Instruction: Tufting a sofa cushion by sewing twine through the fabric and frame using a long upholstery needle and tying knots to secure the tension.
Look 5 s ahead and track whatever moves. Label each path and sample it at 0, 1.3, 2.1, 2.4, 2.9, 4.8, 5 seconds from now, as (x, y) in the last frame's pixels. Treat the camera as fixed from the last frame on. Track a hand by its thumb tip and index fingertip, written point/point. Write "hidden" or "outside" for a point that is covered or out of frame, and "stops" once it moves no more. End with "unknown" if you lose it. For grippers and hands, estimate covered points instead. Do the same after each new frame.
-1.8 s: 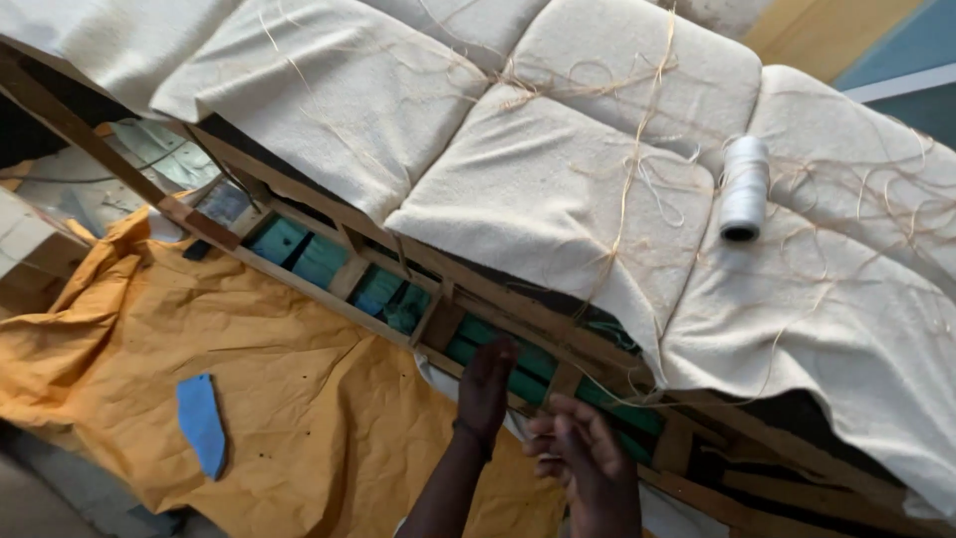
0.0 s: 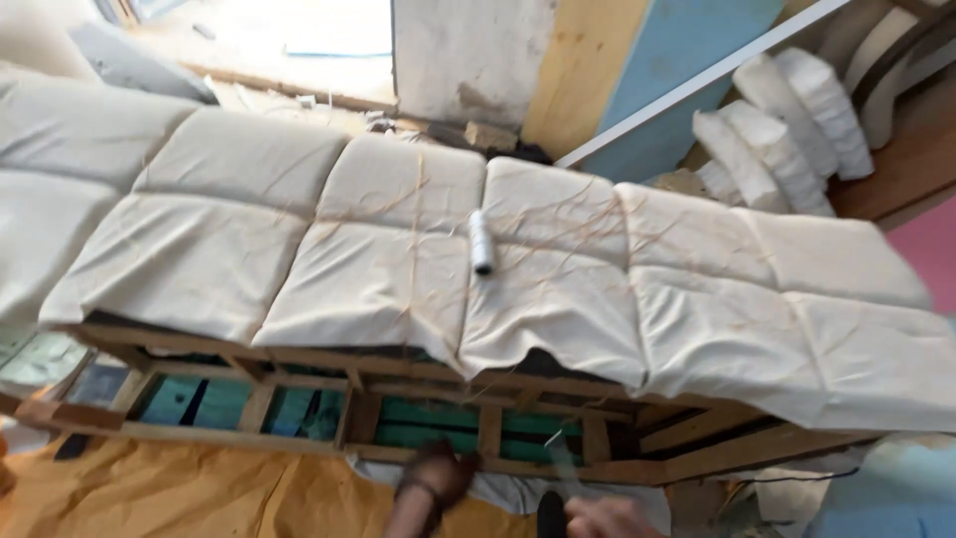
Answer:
long metal upholstery needle: (568, 471) (611, 146) (607, 215) (602, 221) (584, 247) (582, 235) (584, 223)
length of tan twine: (515, 436) (596, 150) (541, 228) (541, 228) (514, 222) (528, 228) (525, 229)
left hand: (488, 455)/(471, 454) (594, 140)/(586, 145) (554, 226)/(545, 234) (564, 237)/(567, 254) (530, 251)/(516, 263) (525, 234)/(529, 248) (528, 231)/(531, 243)
right hand: (606, 485)/(607, 487) (606, 151)/(595, 148) (595, 235)/(595, 244) (588, 231)/(581, 240) (572, 250)/(563, 258) (582, 278)/(589, 278) (576, 261)/(586, 253)

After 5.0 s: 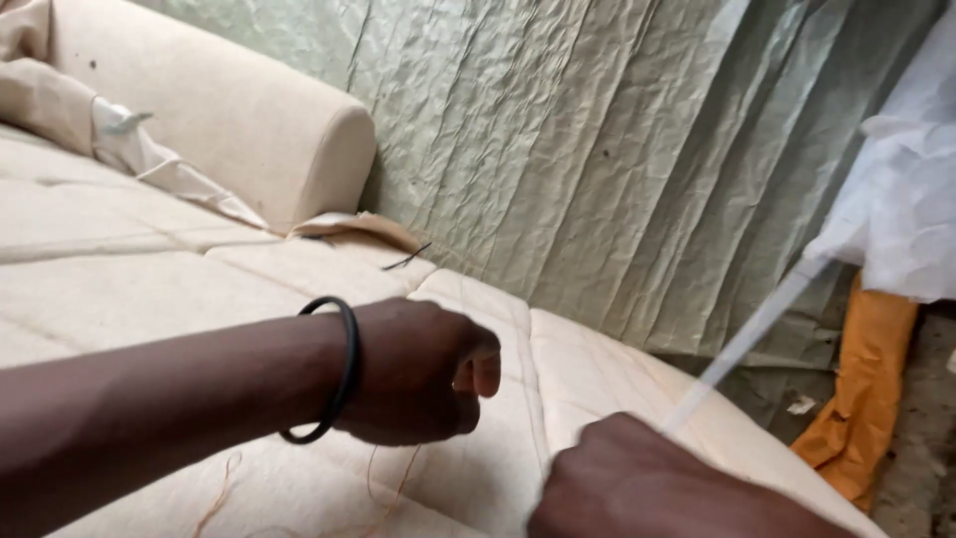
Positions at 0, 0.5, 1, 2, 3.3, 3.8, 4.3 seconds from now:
long metal upholstery needle: (732, 356) (609, 364) (617, 446) hidden hidden hidden hidden
length of tan twine: (409, 463) (482, 355) (476, 382) hidden hidden hidden hidden
left hand: (461, 407)/(484, 401) (456, 301)/(467, 298) (491, 301)/(500, 300) unknown
right hand: outside (534, 517)/(566, 535) outside unknown

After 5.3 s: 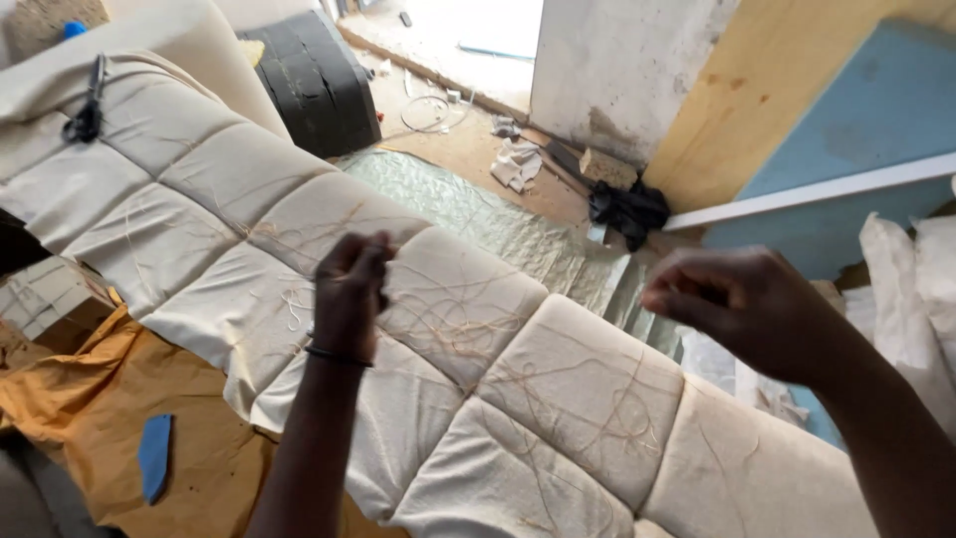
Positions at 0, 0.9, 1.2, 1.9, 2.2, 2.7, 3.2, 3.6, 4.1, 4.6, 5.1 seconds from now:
length of tan twine: (523, 272) (570, 373) (590, 387) (565, 374) (585, 362) (580, 373) (541, 335) (649, 402) (621, 422) (607, 437) (667, 455)
left hand: (386, 236)/(384, 258) (526, 334)/(520, 314) (601, 361)/(600, 365) (534, 328)/(511, 336) (596, 345)/(599, 346) (572, 357)/(545, 368) (421, 267)/(398, 291) (643, 381)/(631, 382) (487, 366)/(451, 406) (479, 411)/(453, 438) (505, 462)/(475, 493)
right hand: (648, 308)/(651, 314) (608, 367)/(605, 362) (592, 380)/(588, 380) (608, 381)/(605, 384) (581, 364)/(577, 371) (596, 370)/(597, 376) (682, 395)/(690, 402) (625, 405)/(618, 394) (766, 464)/(764, 478) (824, 412)/(803, 425) (818, 379)/(821, 368)

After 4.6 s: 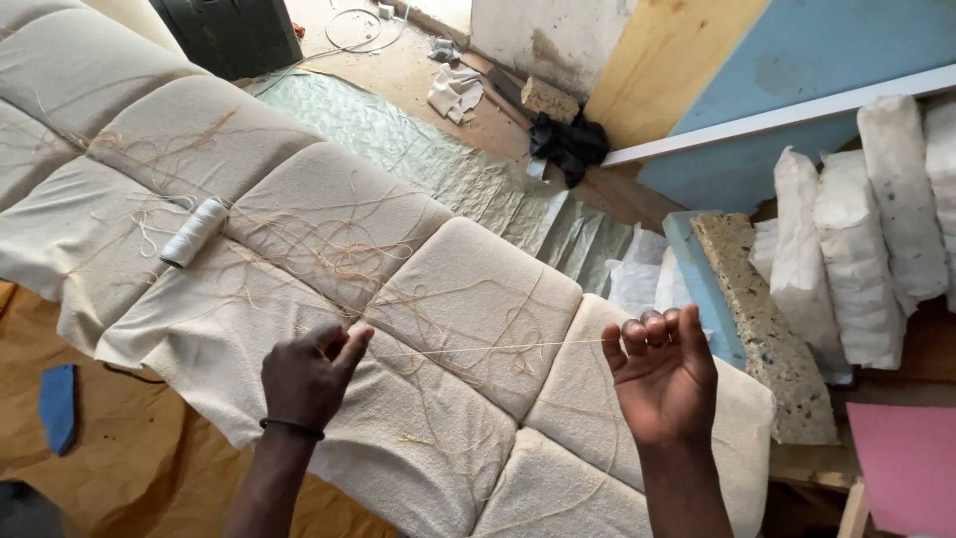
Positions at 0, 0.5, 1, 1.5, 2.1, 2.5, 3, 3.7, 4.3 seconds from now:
length of tan twine: (493, 348) (548, 361) (453, 348) (409, 290) (423, 294) (410, 306) (427, 294) (390, 286) (426, 292)
left hand: (369, 331)/(343, 359) (392, 379)/(359, 410) (409, 345)/(399, 376) (397, 276)/(399, 307) (316, 298)/(320, 308) (411, 293)/(406, 310) (253, 275)/(264, 269) (216, 263)/(245, 283) (335, 248)/(343, 272)
right hand: (692, 311)/(673, 324) (694, 283)/(696, 272) (497, 351)/(487, 345) (415, 308)/(419, 270) (500, 277)/(514, 249) (400, 312)/(402, 307) (539, 282)/(556, 260) (522, 295)/(521, 289) (477, 285)/(482, 244)

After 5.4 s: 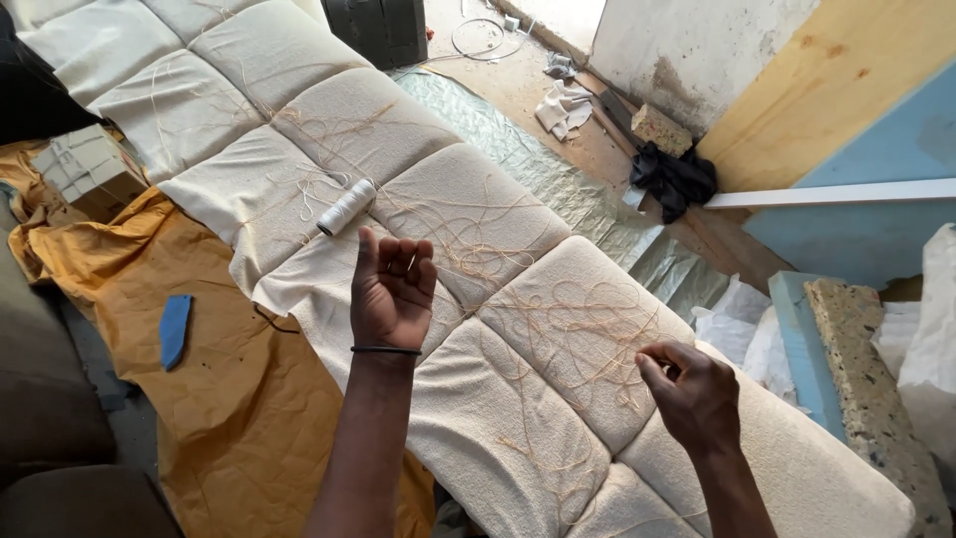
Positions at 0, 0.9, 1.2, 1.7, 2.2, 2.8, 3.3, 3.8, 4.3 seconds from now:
length of tan twine: (538, 314) (550, 303) (568, 297) (576, 298) (588, 293) (574, 297) (585, 284) (666, 339) (712, 364)
left hand: (366, 232)/(392, 243) (533, 276)/(537, 273) (560, 292)/(561, 283) (572, 299)/(573, 287) (587, 288)/(591, 281) (567, 291)/(571, 286) (581, 284)/(591, 276) (647, 314)/(635, 278) (711, 358)/(695, 350)
right hand: (641, 357)/(638, 356) (581, 299)/(588, 277) (590, 299)/(601, 275) (580, 301)/(592, 281) (589, 293)/(577, 258) (572, 306)/(571, 306) (588, 289)/(579, 294) (705, 293)/(690, 295) (727, 367)/(711, 367)

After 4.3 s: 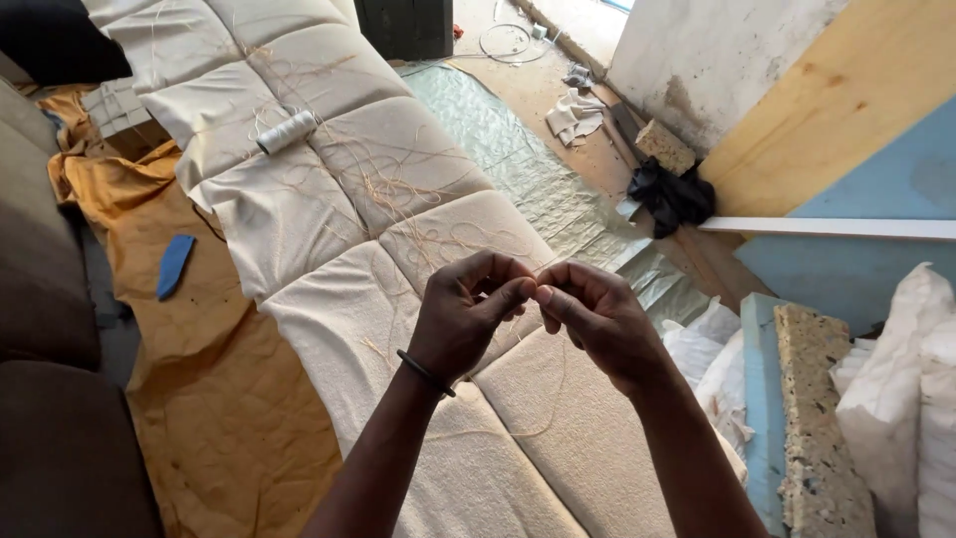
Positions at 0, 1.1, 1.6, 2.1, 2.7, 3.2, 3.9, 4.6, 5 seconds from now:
length of tan twine: (535, 287) (622, 120) (543, 214) (516, 231) (517, 222) (505, 232) stops
left hand: (536, 281)/(530, 277) (498, 113)/(504, 98) (517, 214)/(509, 206) (514, 236)/(516, 226) (518, 225)/(511, 228) (501, 225)/(500, 229) (501, 230)/(503, 236) (502, 234)/(503, 235) (507, 234)/(509, 229)
right hand: (540, 286)/(533, 288) (718, 124)/(722, 126) (579, 209)/(574, 211) (521, 222)/(519, 228) (521, 219)/(520, 216) (519, 225)/(516, 231) (520, 227)/(517, 232) (527, 234)/(521, 238) (526, 224)/(522, 228)

